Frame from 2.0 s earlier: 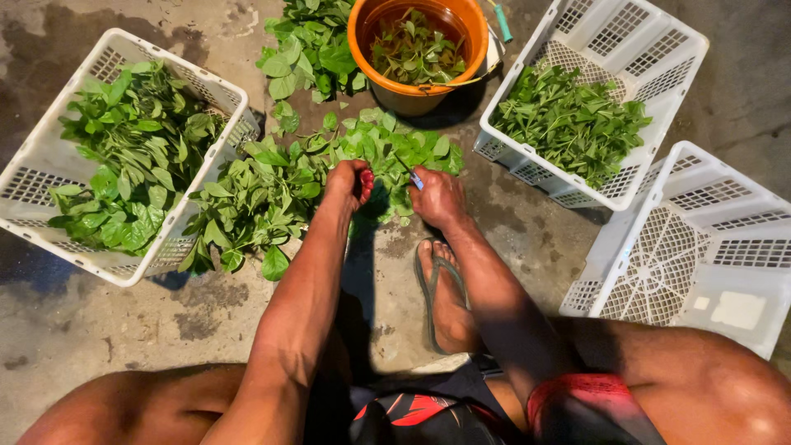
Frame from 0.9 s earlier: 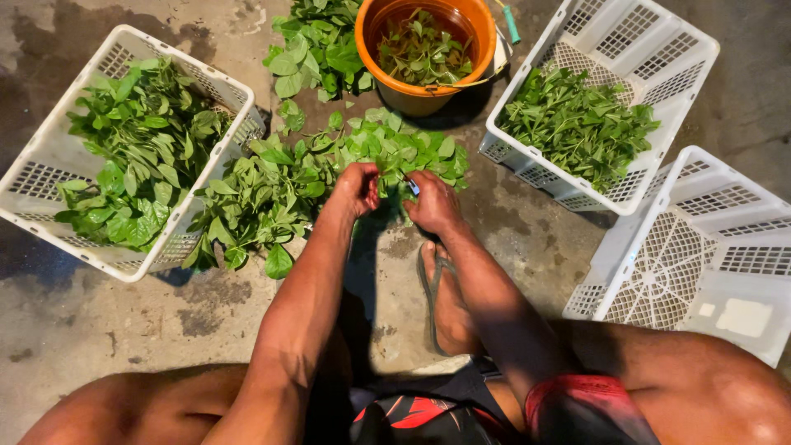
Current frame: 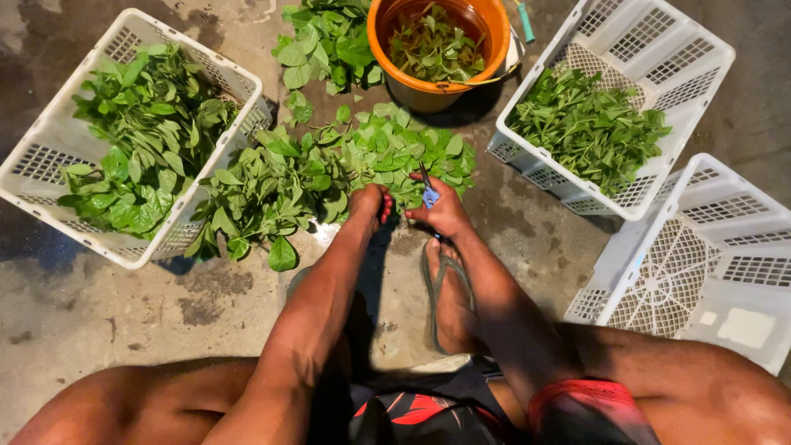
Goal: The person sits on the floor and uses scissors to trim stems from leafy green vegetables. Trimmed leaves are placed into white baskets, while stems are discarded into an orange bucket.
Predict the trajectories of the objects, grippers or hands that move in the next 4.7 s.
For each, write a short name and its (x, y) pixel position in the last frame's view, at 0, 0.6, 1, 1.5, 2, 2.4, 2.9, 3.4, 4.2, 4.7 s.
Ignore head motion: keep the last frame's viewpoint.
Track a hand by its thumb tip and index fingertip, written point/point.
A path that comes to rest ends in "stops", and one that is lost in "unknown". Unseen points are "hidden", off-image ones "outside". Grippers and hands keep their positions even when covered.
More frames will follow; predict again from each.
blue-handled scissors: (429, 193) (416, 174) (470, 94) (420, 171) (463, 130) (446, 136) (475, 114) (457, 114) (418, 177) (420, 169)
green leafy sprig: (402, 194) (399, 195) (455, 68) hidden hidden hidden hidden hidden hidden hidden
green leafy sprig: hidden hidden hidden (387, 170) (388, 159) (393, 145) (392, 156) (392, 156) (393, 163) (394, 164)
left hand: (382, 188)/(387, 196) (384, 195)/(391, 206) (364, 173)/(352, 171) (371, 169)/(368, 163) (379, 163)/(378, 158) (384, 149)/(385, 147) (360, 138)/(382, 147) (381, 145)/(385, 143) (382, 152)/(386, 158) (386, 153)/(388, 160)
right hand: (411, 216)/(413, 183) (395, 187)/(401, 179) (452, 86)/(457, 80) (414, 179)/(411, 169) (449, 132)/(451, 131) (435, 143)/(442, 141) (456, 129)/(456, 122) (439, 120)/(438, 111) (408, 162)/(407, 181) (407, 166)/(411, 183)

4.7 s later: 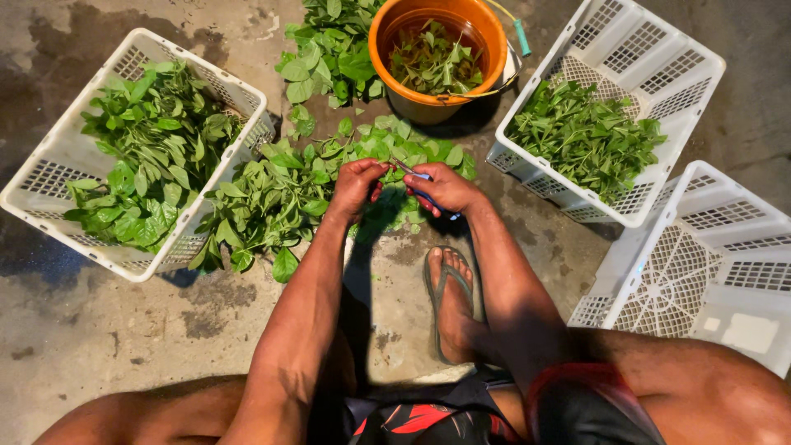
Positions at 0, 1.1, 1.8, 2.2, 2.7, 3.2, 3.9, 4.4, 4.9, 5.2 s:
blue-handled scissors: (419, 180) (416, 185) (402, 183) (413, 181) (416, 180) (419, 157) (431, 118) (406, 146) (403, 164) (408, 153)
green leafy sprig: hidden hidden hidden hidden hidden hidden hidden hidden (357, 102) (383, 130)
left hand: (385, 165)/(388, 172) (389, 172)/(391, 171) (367, 167)/(372, 177) (371, 170)/(373, 178) (373, 178)/(376, 186) (383, 169)/(387, 185) (342, 130)/(334, 131) (333, 128)/(332, 128) (334, 100)/(338, 97) (369, 123)/(372, 121)
right hand: (406, 178)/(410, 194) (402, 181)/(406, 197) (396, 187)/(402, 178) (405, 187)/(411, 177) (404, 193)/(407, 178) (405, 163)/(410, 162) (410, 121)/(415, 111) (389, 152)/(392, 144) (388, 171)/(392, 159) (397, 165)/(405, 145)

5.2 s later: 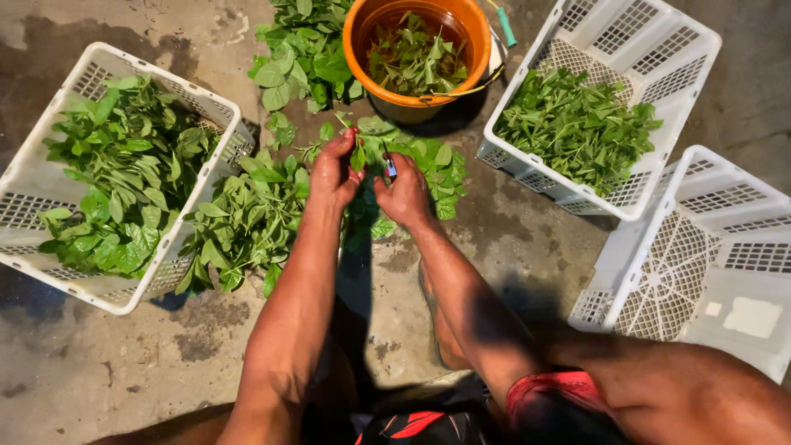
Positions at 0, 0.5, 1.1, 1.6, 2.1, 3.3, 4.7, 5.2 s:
blue-handled scissors: (389, 166) (407, 198) (441, 176) (444, 123) (423, 117) (400, 177) (425, 120) (394, 151)
green leafy sprig: (362, 143) (380, 164) (406, 173) (419, 102) hidden hidden hidden hidden
left hand: (347, 137)/(350, 134) (360, 149)/(364, 145) (388, 166)/(389, 158) (352, 151)/(354, 146) (299, 148)/(298, 144) (356, 136)/(359, 132) (330, 144)/(315, 136) (317, 119)/(319, 113)
right hand: (379, 179)/(386, 158) (395, 217)/(391, 197) (414, 194)/(422, 176) (418, 127)/(424, 126) (396, 122)/(415, 99) (390, 194)/(389, 174) (398, 120)/(408, 100) (375, 157)/(378, 146)

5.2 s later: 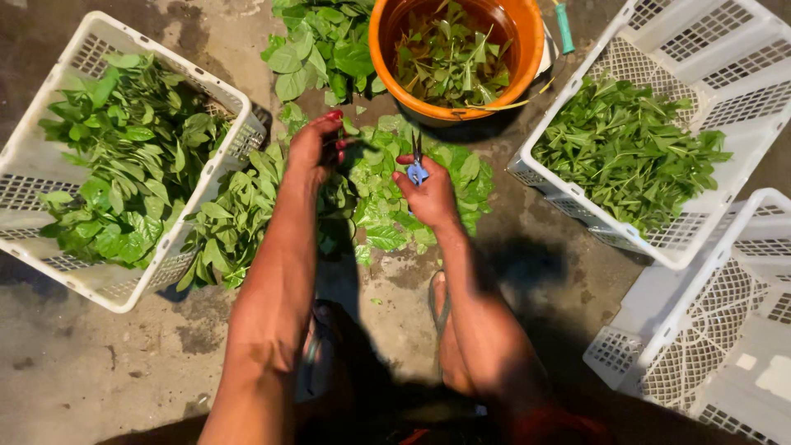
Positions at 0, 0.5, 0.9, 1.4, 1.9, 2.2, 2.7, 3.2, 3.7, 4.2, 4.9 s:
blue-handled scissors: (417, 171) (409, 184) (405, 199) (410, 197) (425, 203) (444, 172) (432, 178) (408, 202) (415, 199) (437, 205) (440, 205)
green leafy sprig: (355, 133) (394, 158) (392, 175) (398, 187) (403, 206) hidden hidden hidden hidden hidden hidden
green leafy sprig: hidden hidden hidden hidden hidden hidden hidden (333, 128) (386, 151) (403, 156) (418, 167)
left hand: (334, 124)/(338, 116) (365, 150)/(366, 147) (362, 165)/(362, 163) (372, 176)/(376, 180) (383, 193)/(387, 199) (371, 193)/(378, 192) (344, 187)/(338, 186) (294, 150)/(300, 160) (358, 161)/(362, 171) (367, 168)/(372, 175) (379, 178)/(382, 187)
right hand: (395, 176)/(400, 163) (390, 197)/(398, 178) (393, 221)/(401, 204) (401, 216)/(412, 202) (406, 213)/(410, 198) (419, 179)/(426, 175) (407, 183)/(413, 159) (394, 216)/(397, 200) (400, 216)/(407, 192) (427, 214)/(439, 195) (423, 219)/(439, 201)

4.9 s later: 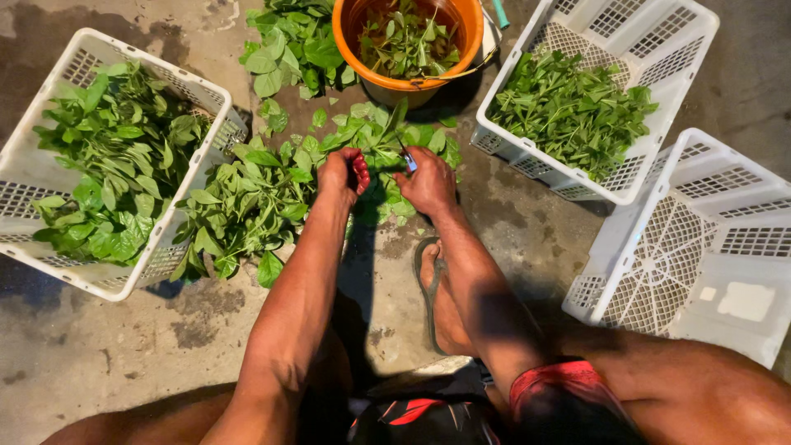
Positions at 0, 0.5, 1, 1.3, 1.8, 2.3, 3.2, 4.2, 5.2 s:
blue-handled scissors: (409, 161) (411, 161) (419, 162) (388, 183) (383, 178) (400, 168) (415, 168) (407, 133) (421, 131)
green leafy sprig: (388, 136) (390, 143) (389, 149) (377, 130) (382, 138) (384, 155) (392, 170) hidden hidden
left hand: (354, 149)/(357, 156) (354, 151)/(355, 158) (349, 140)/(354, 147) (349, 135)/(351, 133) (358, 144)/(358, 139) (354, 146)/(357, 155) (363, 160)/(370, 166) (352, 161)/(347, 137) (358, 145)/(356, 151)
right hand: (396, 175)/(408, 157) (400, 179)/(407, 149) (406, 178)/(415, 168) (376, 199)/(375, 188) (369, 185)/(370, 182) (399, 186)/(402, 163) (399, 183)/(403, 170) (384, 136)/(388, 123) (399, 140)/(401, 131)

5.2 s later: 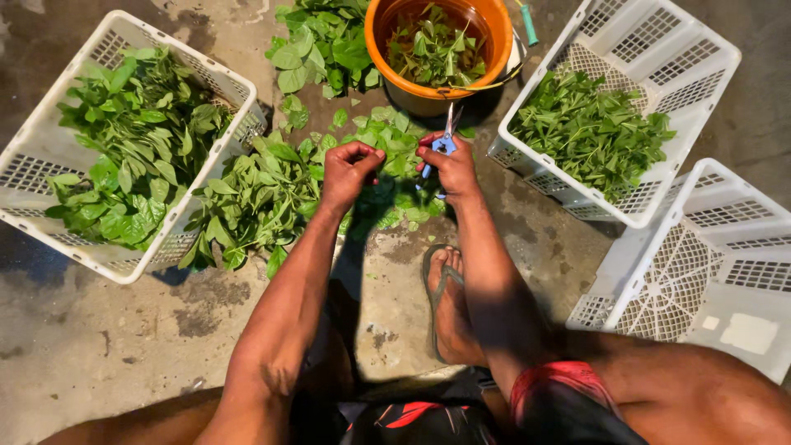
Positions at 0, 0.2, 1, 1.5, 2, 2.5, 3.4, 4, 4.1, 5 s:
blue-handled scissors: (444, 143) (448, 147) (428, 156) (436, 155) (426, 160) (412, 169) (412, 166) (408, 172) (408, 173) (427, 181)
green leafy sprig: (398, 161) (397, 155) (397, 138) (402, 134) (392, 116) (371, 116) (387, 145) (386, 148) (389, 166) (393, 196)
left hand: (381, 152)/(379, 157) (373, 154)/(370, 144) (387, 139)/(374, 131) (381, 156)/(376, 149) (398, 155)/(398, 149) (367, 148)/(359, 140) (364, 162)/(362, 154) (374, 170)/(372, 163) (375, 174)/(375, 167) (378, 207)/(381, 201)
right hand: (421, 150)/(424, 141) (423, 154)/(428, 144) (405, 158)/(406, 154) (416, 147)/(419, 144) (403, 155)/(405, 151) (401, 190)/(410, 174) (405, 194)/(415, 173) (405, 199)/(409, 181) (407, 198)/(410, 181) (410, 203)/(410, 185)

